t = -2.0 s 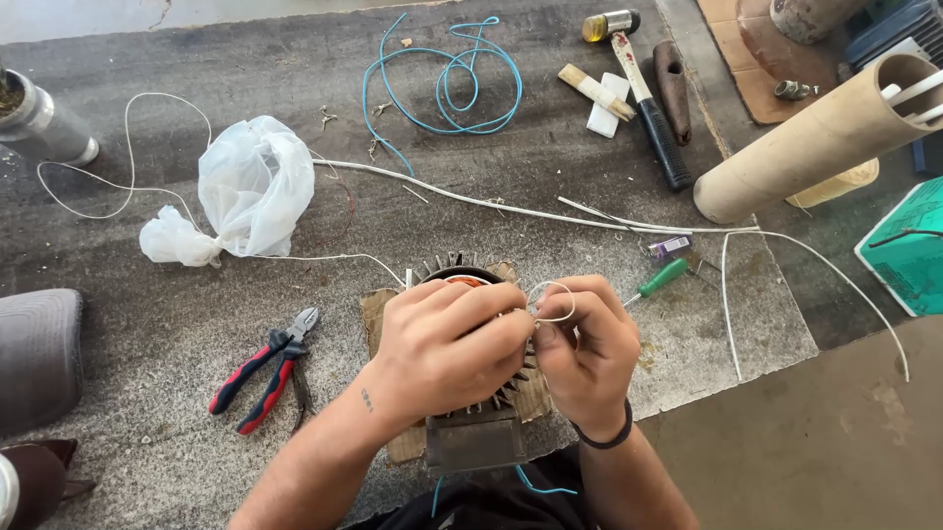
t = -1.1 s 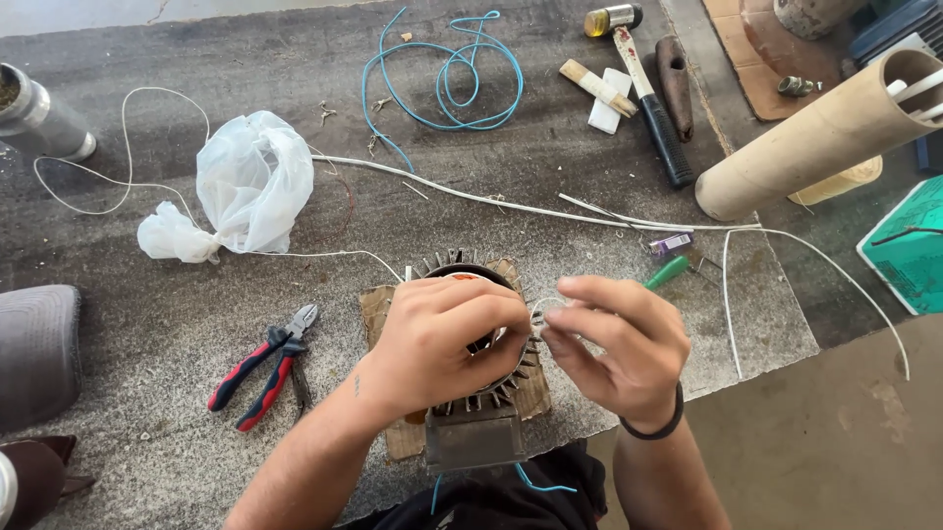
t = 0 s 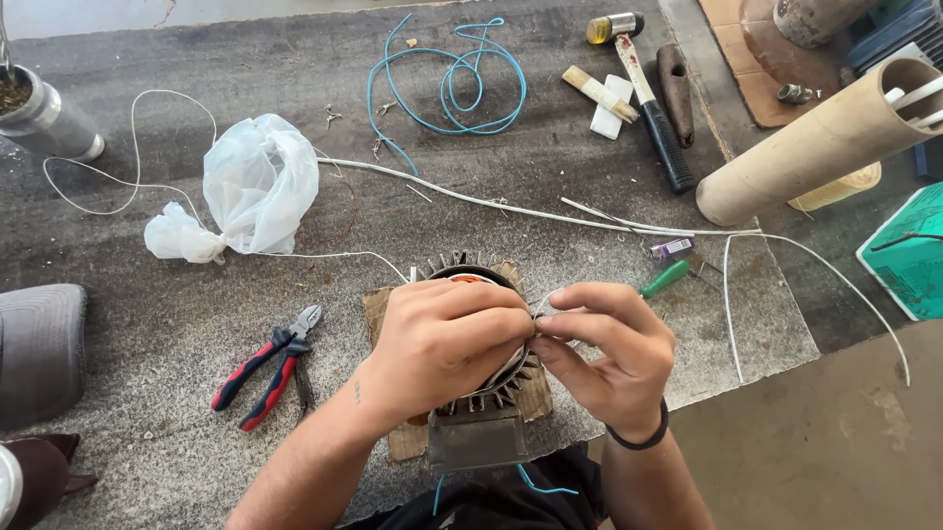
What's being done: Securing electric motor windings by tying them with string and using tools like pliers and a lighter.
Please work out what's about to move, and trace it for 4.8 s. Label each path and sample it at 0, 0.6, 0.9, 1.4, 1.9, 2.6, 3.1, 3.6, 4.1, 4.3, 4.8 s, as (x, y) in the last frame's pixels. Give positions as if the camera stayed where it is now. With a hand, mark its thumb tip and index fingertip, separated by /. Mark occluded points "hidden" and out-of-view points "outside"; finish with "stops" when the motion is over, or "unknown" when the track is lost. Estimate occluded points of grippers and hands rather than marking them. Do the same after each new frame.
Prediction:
white tying string: (539, 314) (534, 323) (537, 324) (543, 310) (552, 316) (551, 316) (552, 326) (538, 309) (527, 305) (526, 306) (508, 306)
left hand: (526, 314)/(537, 334) (529, 334)/(538, 349) (531, 341)/(541, 349) (525, 322)/(540, 329) (532, 329)/(548, 335) (531, 329)/(545, 327) (527, 334)/(532, 329) (521, 321)/(526, 319) (509, 319)/(525, 319) (503, 318)/(523, 315) (494, 327)/(495, 318)
right hand: (535, 331)/(544, 323) (543, 342)/(541, 333) (541, 340)/(545, 331) (551, 322)/(560, 325) (545, 336)/(552, 329) (556, 324)/(550, 324) (544, 317)/(549, 316) (534, 314)/(543, 315) (540, 315)/(536, 320) (543, 316)/(540, 316) (532, 312)/(531, 315)

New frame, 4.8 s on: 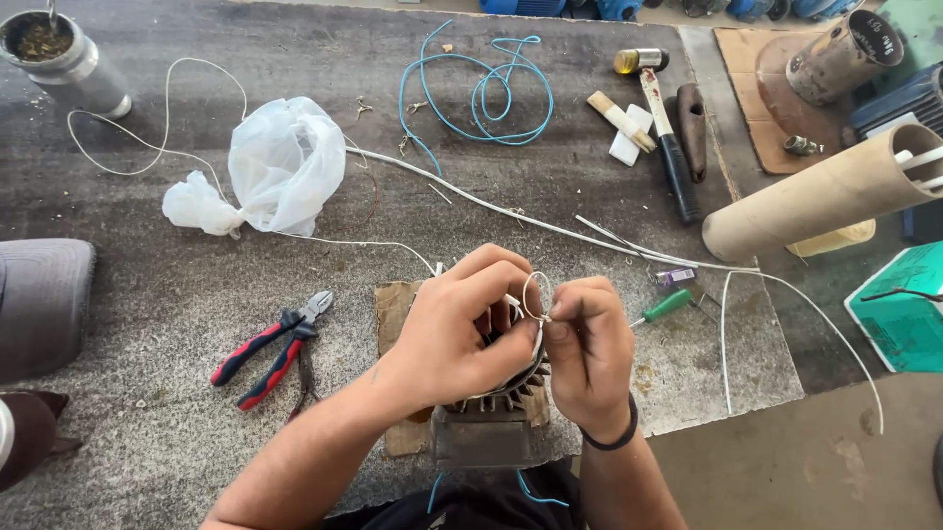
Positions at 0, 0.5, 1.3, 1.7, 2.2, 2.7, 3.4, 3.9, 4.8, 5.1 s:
white tying string: (539, 306) (535, 302) (548, 306) (549, 307) (561, 309) (556, 311) (567, 311) (566, 317) (541, 314) (544, 324)
left hand: (526, 325)/(530, 316) (510, 318)/(527, 316) (521, 319)/(529, 322) (528, 323)/(536, 322) (536, 320)/(539, 314) (533, 323)/(536, 315) (544, 334)/(555, 326) (536, 334)/(571, 300) (532, 315)/(525, 316) (537, 320)/(540, 322)
right hand: (560, 315)/(557, 319) (549, 317)/(545, 317) (550, 313)/(552, 311) (567, 309)/(559, 313) (568, 312)/(577, 301) (549, 311)/(555, 307) (585, 316)/(583, 313) (586, 309)/(586, 308) (553, 320)/(552, 305) (555, 329)/(556, 320)

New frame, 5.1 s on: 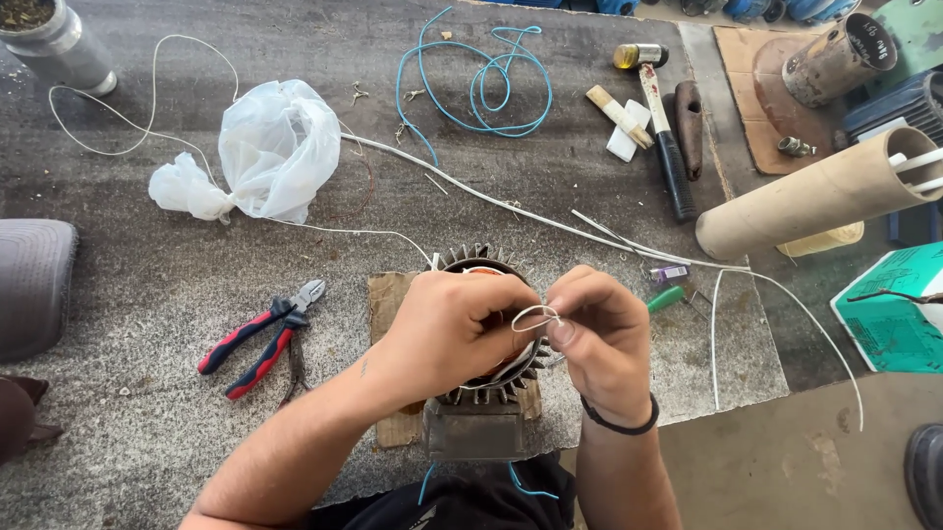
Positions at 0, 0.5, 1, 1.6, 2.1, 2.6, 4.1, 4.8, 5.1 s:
white tying string: (542, 315) (561, 311) (568, 312) (564, 328) (571, 346) (572, 343) (558, 314) (541, 305) (541, 302)
left hand: (537, 311)/(540, 313) (534, 305)/(534, 325) (545, 320)/(541, 325) (536, 322)/(551, 320) (540, 335)/(542, 334) (540, 337)/(550, 336) (534, 330)/(561, 313) (537, 316)/(543, 310) (535, 326)/(541, 319)
right hand: (553, 321)/(554, 312) (545, 330)/(554, 313) (561, 330)/(556, 306) (545, 350)/(552, 299) (533, 360)/(548, 336) (563, 355)/(579, 346) (574, 326)/(577, 318) (549, 320)/(556, 314) (546, 312)/(554, 308)

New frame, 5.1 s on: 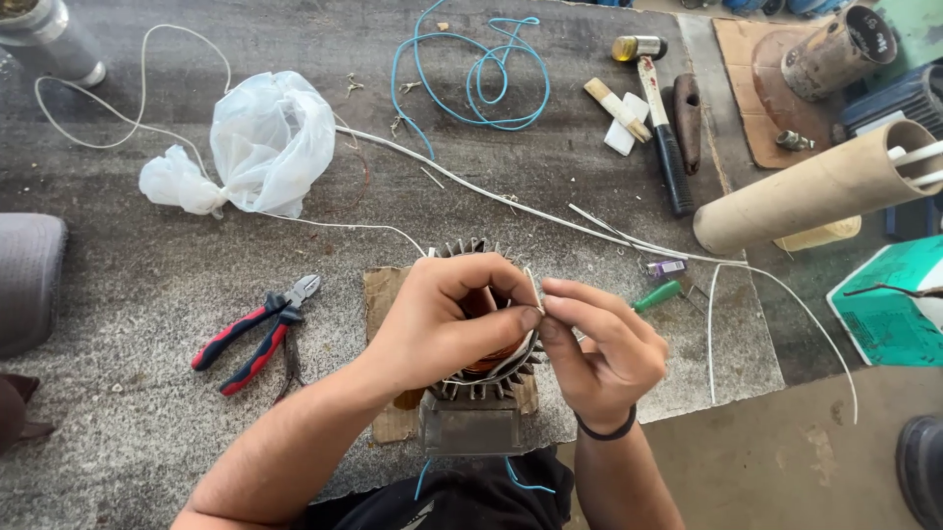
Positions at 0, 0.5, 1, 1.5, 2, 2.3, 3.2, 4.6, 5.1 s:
white tying string: (536, 297) (532, 289) (538, 283) (528, 281) (526, 279) (526, 267) (542, 289) (539, 276) (568, 277)
left hand: (530, 321)/(536, 314) (526, 307)/(540, 304) (519, 294)/(537, 285) (518, 289)/(521, 292) (522, 291)/(520, 289) (519, 278)/(525, 271) (512, 290)/(526, 285) (515, 274)/(521, 267) (530, 314)/(544, 247)
right hand: (542, 307)/(550, 303) (533, 302)/(541, 294) (531, 299)/(541, 295) (536, 288)/(551, 284) (539, 279)/(544, 289) (540, 274)/(541, 279) (544, 284)/(544, 297) (542, 286)/(545, 283) (592, 269)/(587, 269)

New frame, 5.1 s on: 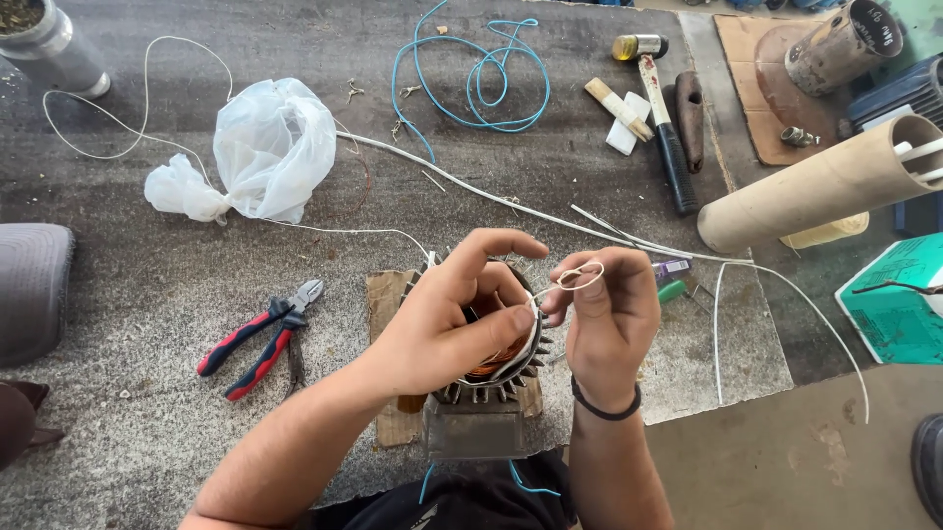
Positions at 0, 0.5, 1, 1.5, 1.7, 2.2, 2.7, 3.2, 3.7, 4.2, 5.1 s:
white tying string: (567, 280) (539, 278) (534, 279) (541, 292) (543, 292) (547, 302) (555, 296) (528, 295) (518, 291) (523, 291) (542, 284)
left hand: (529, 317)/(542, 251) (540, 314)/(535, 252) (540, 307)/(535, 262) (537, 302)/(545, 278) (540, 299)/(545, 281) (537, 304)/(526, 295) (526, 303)/(531, 293) (518, 270)/(509, 264) (506, 270)/(498, 260) (515, 289)/(507, 282) (528, 282)/(526, 284)
right hand: (592, 272)/(587, 272) (550, 283)/(557, 288) (529, 289)/(546, 293) (598, 303)/(597, 298) (609, 297)/(609, 292) (557, 301)/(561, 295) (578, 295)/(579, 289) (544, 350)/(550, 344) (534, 345)/(535, 337) (513, 328)/(528, 326) (531, 312)/(546, 303)

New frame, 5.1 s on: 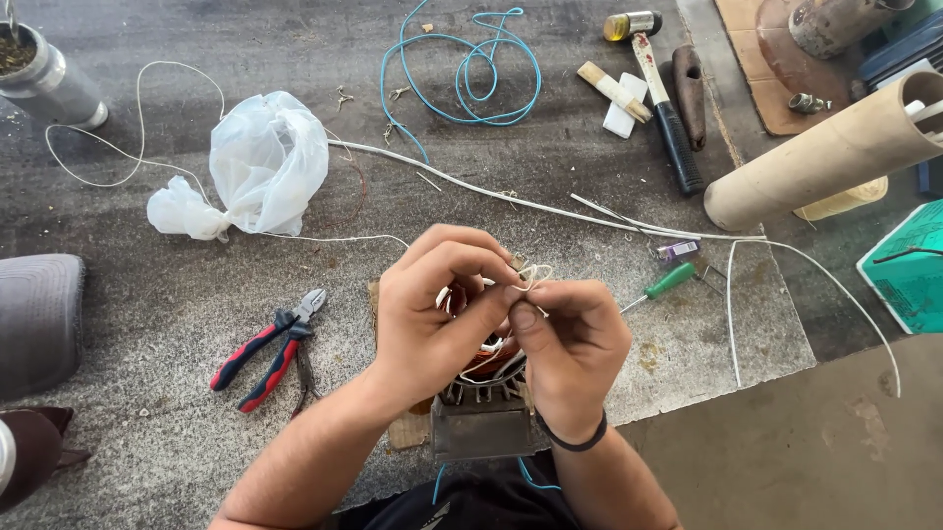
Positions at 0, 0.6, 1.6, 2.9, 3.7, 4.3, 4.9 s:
white tying string: (529, 281) (516, 284) (510, 276) (506, 279) (513, 285) (510, 292) (516, 301)
left hand: (514, 280)/(511, 283) (496, 269)/(487, 257) (477, 247)/(498, 253) (492, 260)/(489, 248) (511, 285)/(497, 236) (500, 291)/(499, 277) (511, 292)/(514, 297)
right hand: (520, 311)/(535, 300) (517, 301)/(530, 298) (512, 305)/(504, 278) (501, 298)/(514, 262) (517, 307)/(519, 265) (520, 314)/(523, 267) (517, 307)/(536, 275)

